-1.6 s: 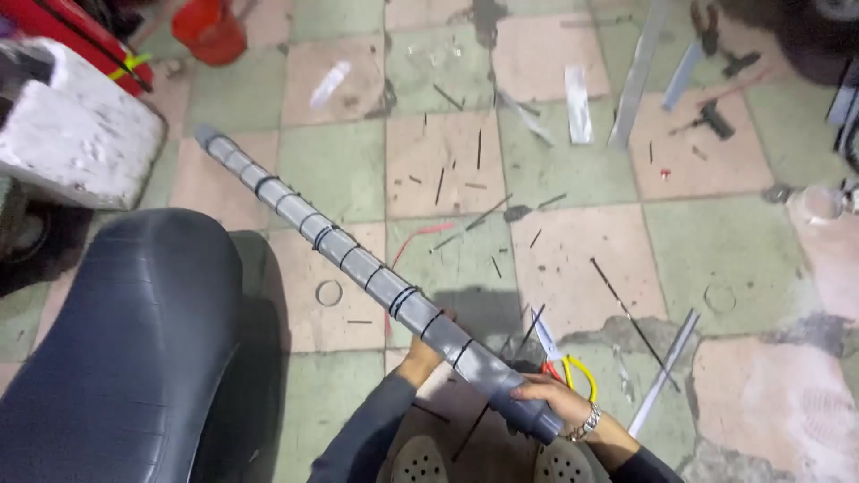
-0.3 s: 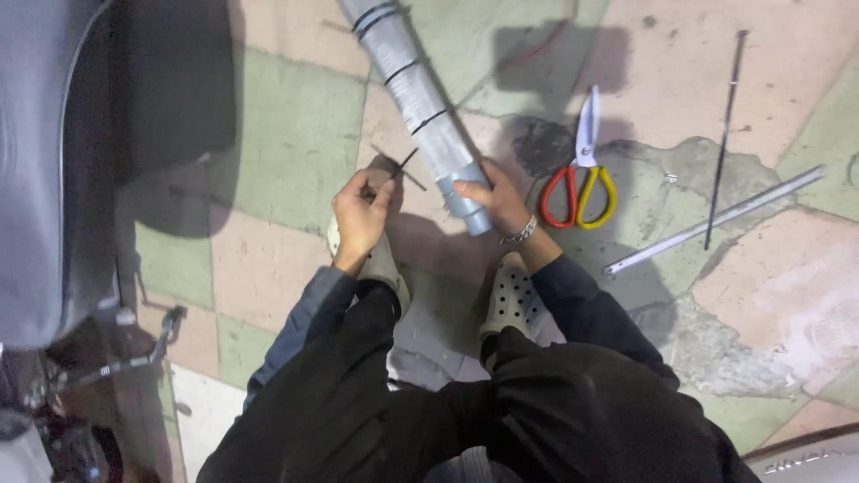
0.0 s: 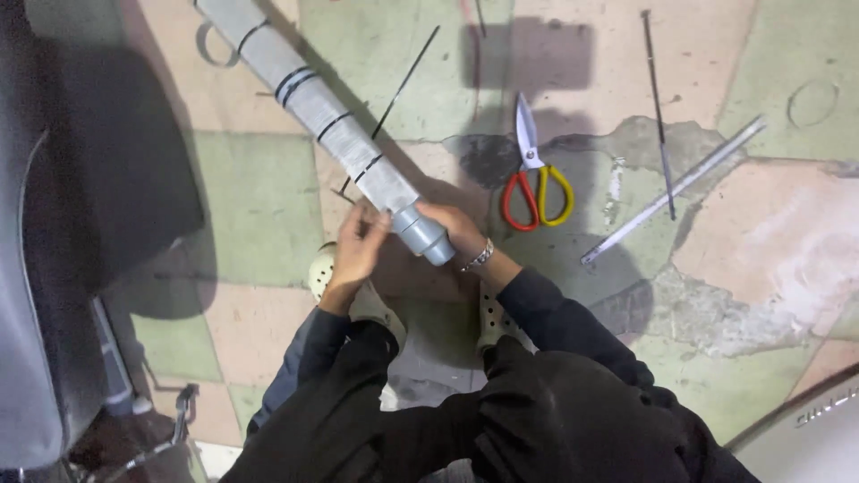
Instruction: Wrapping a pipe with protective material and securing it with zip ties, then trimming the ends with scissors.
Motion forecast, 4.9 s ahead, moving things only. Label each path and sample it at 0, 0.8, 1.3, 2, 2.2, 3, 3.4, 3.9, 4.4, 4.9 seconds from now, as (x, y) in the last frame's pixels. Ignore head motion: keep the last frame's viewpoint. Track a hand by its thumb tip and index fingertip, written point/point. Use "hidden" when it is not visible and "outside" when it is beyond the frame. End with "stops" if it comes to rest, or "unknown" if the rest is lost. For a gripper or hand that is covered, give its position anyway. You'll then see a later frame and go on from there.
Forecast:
grey pipe wrapped in mesh with zip ties: (322, 114) (349, 125) (340, 143) (340, 143) (340, 143) (340, 143) (340, 143) (350, 135) (345, 149) (325, 152)
grey plastic ring: (217, 44) (252, 134) (328, 207) (359, 228) (359, 230) (310, 201) (298, 172) (245, 163) (172, 81) (172, 81)
left hand: (387, 210)/(382, 199) (261, 150)/(259, 150) (350, 212)/(363, 209) (379, 229)/(382, 213) (381, 229)/(388, 216) (358, 226)/(380, 219) (358, 210)/(347, 187) (298, 196)/(287, 191) (377, 219)/(380, 193) (330, 165)/(341, 148)
right hand: (425, 202)/(420, 216) (400, 213)/(429, 178) (365, 228)/(370, 205) (403, 221)/(402, 209) (408, 221)/(400, 211) (390, 237)/(378, 217) (389, 188)/(380, 166) (388, 231)/(415, 170) (392, 245)/(405, 219) (376, 257)/(402, 211)

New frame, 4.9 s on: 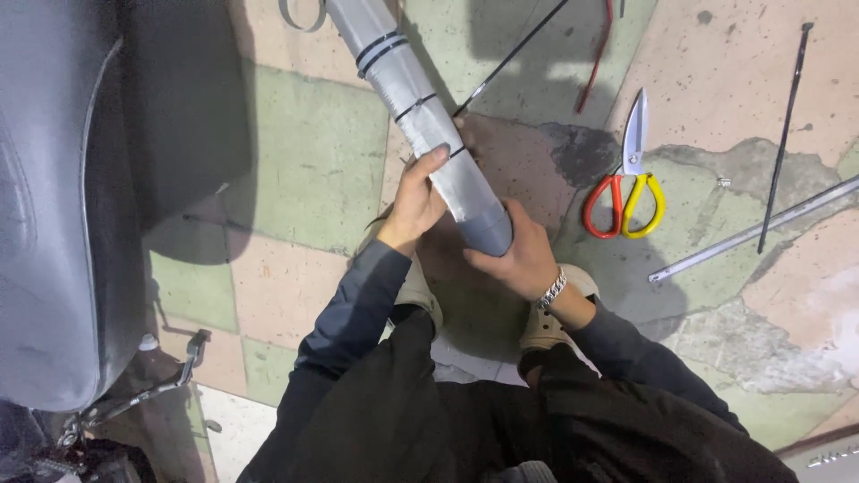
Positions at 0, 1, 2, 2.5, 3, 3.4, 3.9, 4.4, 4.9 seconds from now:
grey pipe wrapped in mesh with zip ties: (424, 121) (422, 118) (420, 116) (424, 114) (423, 110) (420, 110) (412, 111) (409, 119) (405, 119)
left hand: (444, 145)/(458, 126) (420, 160)/(424, 157) (436, 155)/(439, 149) (436, 166)/(438, 164) (444, 165)/(448, 159) (451, 158)/(452, 150) (451, 167)/(448, 164) (439, 182)/(438, 180) (440, 183)/(435, 178)
right hand: (465, 253)/(496, 204) (468, 243)/(506, 189) (470, 230)/(507, 176) (477, 231)/(516, 170) (484, 231)/(510, 175) (483, 224)/(512, 166) (480, 225)/(516, 168) (494, 249)/(507, 177) (483, 242)/(501, 177)

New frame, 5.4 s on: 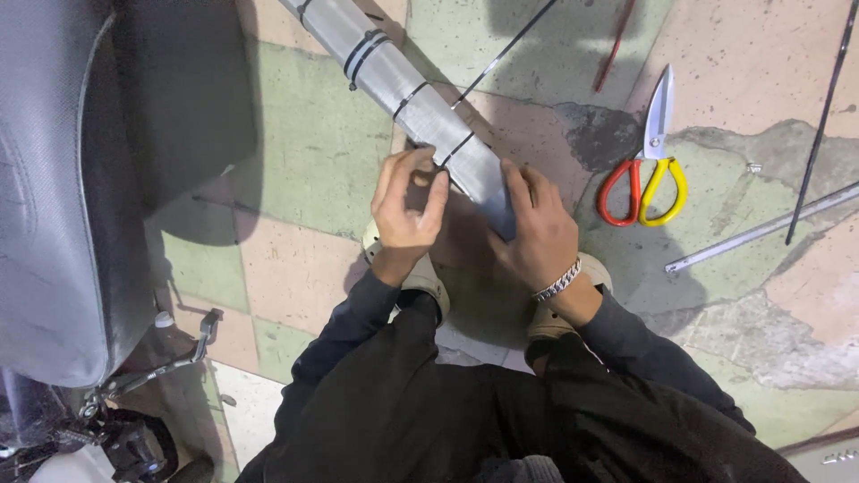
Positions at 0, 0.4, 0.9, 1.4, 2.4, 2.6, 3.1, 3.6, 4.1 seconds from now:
grey pipe wrapped in mesh with zip ties: (411, 102) (409, 104) (411, 109) (415, 119) (418, 129) (423, 127) (422, 132) (421, 133) (418, 142)
left hand: (444, 167)/(433, 154) (456, 169)/(454, 154) (430, 169)/(433, 149) (431, 179)/(430, 170) (459, 220)/(463, 187) (470, 237)/(463, 204) (469, 226)/(453, 206) (465, 225)/(449, 209) (468, 214)/(468, 193)
right hand: (489, 230)/(508, 164) (484, 224)/(497, 166) (482, 222)/(496, 167) (469, 236)/(497, 170) (466, 247)/(491, 185) (465, 247)/(496, 172) (461, 235)/(496, 173) (453, 228)/(495, 173) (465, 244)/(494, 190)

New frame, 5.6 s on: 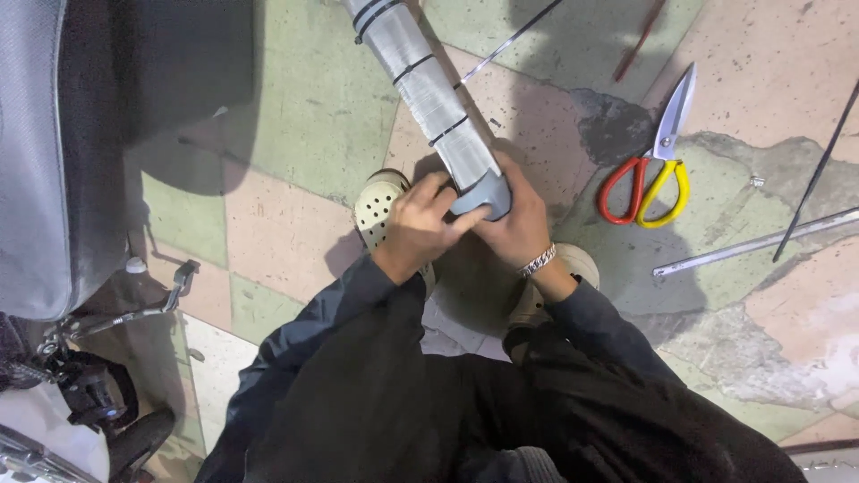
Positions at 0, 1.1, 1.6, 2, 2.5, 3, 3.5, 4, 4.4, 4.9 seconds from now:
grey pipe wrapped in mesh with zip ties: (429, 102) (429, 94) (430, 93) (440, 101) (435, 106) (430, 109) (419, 100) (403, 101) (407, 102) (427, 110)
grey plastic ring: (478, 196) (465, 231) stops
left hand: (489, 206)/(458, 196) (459, 181)/(440, 196) (460, 182)/(439, 197) (433, 154)/(430, 173) (475, 192)/(468, 161) (480, 190)/(474, 155) (483, 186)/(472, 151) (452, 138)/(448, 133) (455, 146)/(454, 145) (458, 176)/(459, 150)
right hand: (453, 214)/(491, 156) (461, 213)/(494, 154) (462, 215)/(492, 156) (473, 209)/(484, 168) (481, 212)/(471, 194) (468, 216)/(479, 200) (451, 225)/(475, 196) (439, 234)/(458, 203) (444, 229)/(458, 212) (451, 219)/(461, 192)

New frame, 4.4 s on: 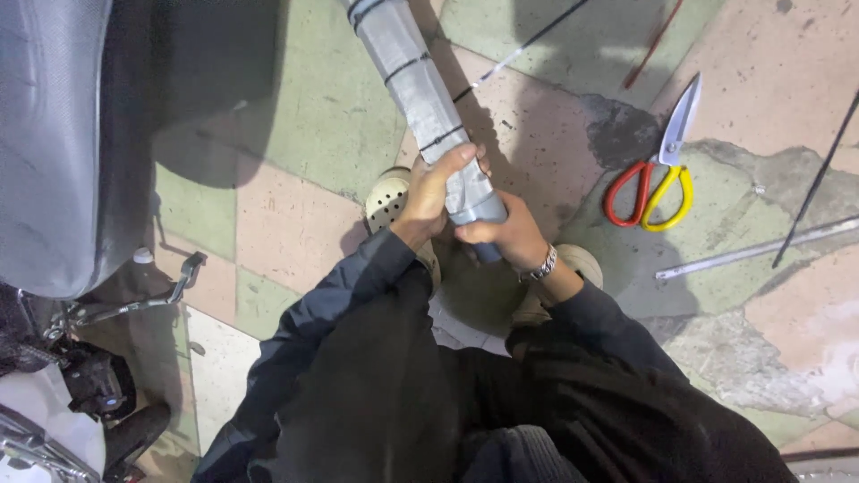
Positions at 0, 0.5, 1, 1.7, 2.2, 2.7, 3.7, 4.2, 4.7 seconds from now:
grey pipe wrapped in mesh with zip ties: (427, 110) (446, 118) (449, 115) (452, 108) (453, 100) (458, 99) (491, 92) (497, 97) (498, 99)
grey plastic ring: (476, 236) (476, 236) (476, 236) (476, 236) (476, 236) (476, 236) (489, 181) (483, 179) (490, 182)
left hand: (472, 153)/(471, 152) (473, 182)/(474, 157) (487, 192)/(488, 166) (479, 183)/(481, 157) (474, 181)/(480, 155) (481, 176)/(482, 156) (481, 178)/(475, 163) (466, 176)/(470, 170) (479, 192)/(480, 177)
right hand: (457, 232)/(470, 217) (466, 222)/(475, 197) (469, 213)/(491, 190) (474, 191)/(508, 171) (477, 193)/(517, 167) (484, 193)/(524, 165) (554, 153)/(529, 159) (563, 147)/(521, 152) (560, 147)/(522, 148)

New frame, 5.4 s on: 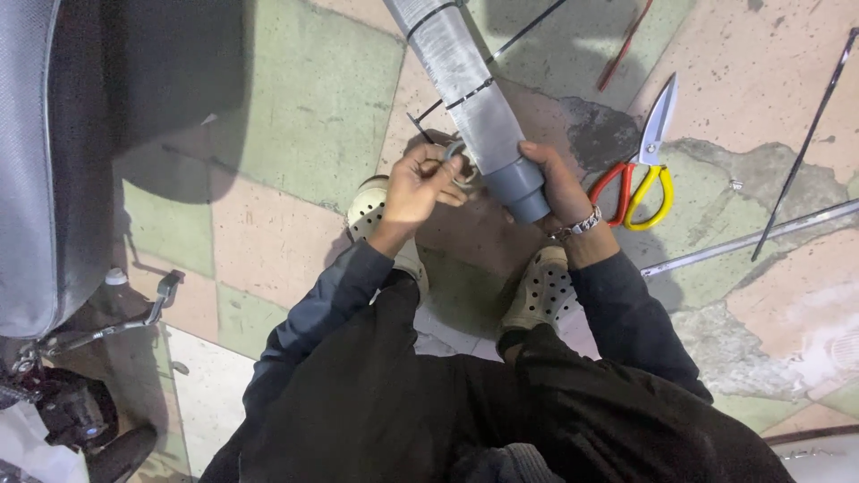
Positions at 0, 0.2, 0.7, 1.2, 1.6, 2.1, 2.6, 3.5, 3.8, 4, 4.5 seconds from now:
grey pipe wrapped in mesh with zip ties: (470, 97) (470, 95) (469, 91) (448, 93) (439, 86) (426, 97) (421, 87) (431, 87) (426, 82) (425, 70) (395, 12)
grey plastic ring: (460, 162) (467, 164) (457, 165) (480, 176) (476, 163) (471, 172) (475, 170) (478, 164) (475, 167) (478, 164) (470, 180)
left hand: (459, 164)/(456, 157) (463, 157)/(463, 159) (453, 175)/(445, 171) (473, 185)/(457, 168) (459, 178)/(455, 155) (453, 170)/(484, 132) (470, 167)/(487, 141) (401, 116)/(411, 99) (399, 92)/(413, 82) (402, 88)/(414, 79) (412, 101)/(418, 82)
right hand: (531, 143)/(505, 152) (529, 138)/(500, 150) (524, 133)/(494, 139) (505, 148)/(494, 151) (498, 153)/(485, 138) (460, 215)/(468, 207) (448, 215)/(473, 183) (464, 200)/(503, 152) (464, 199)/(505, 150) (467, 198)/(509, 150) (457, 201)/(501, 148)

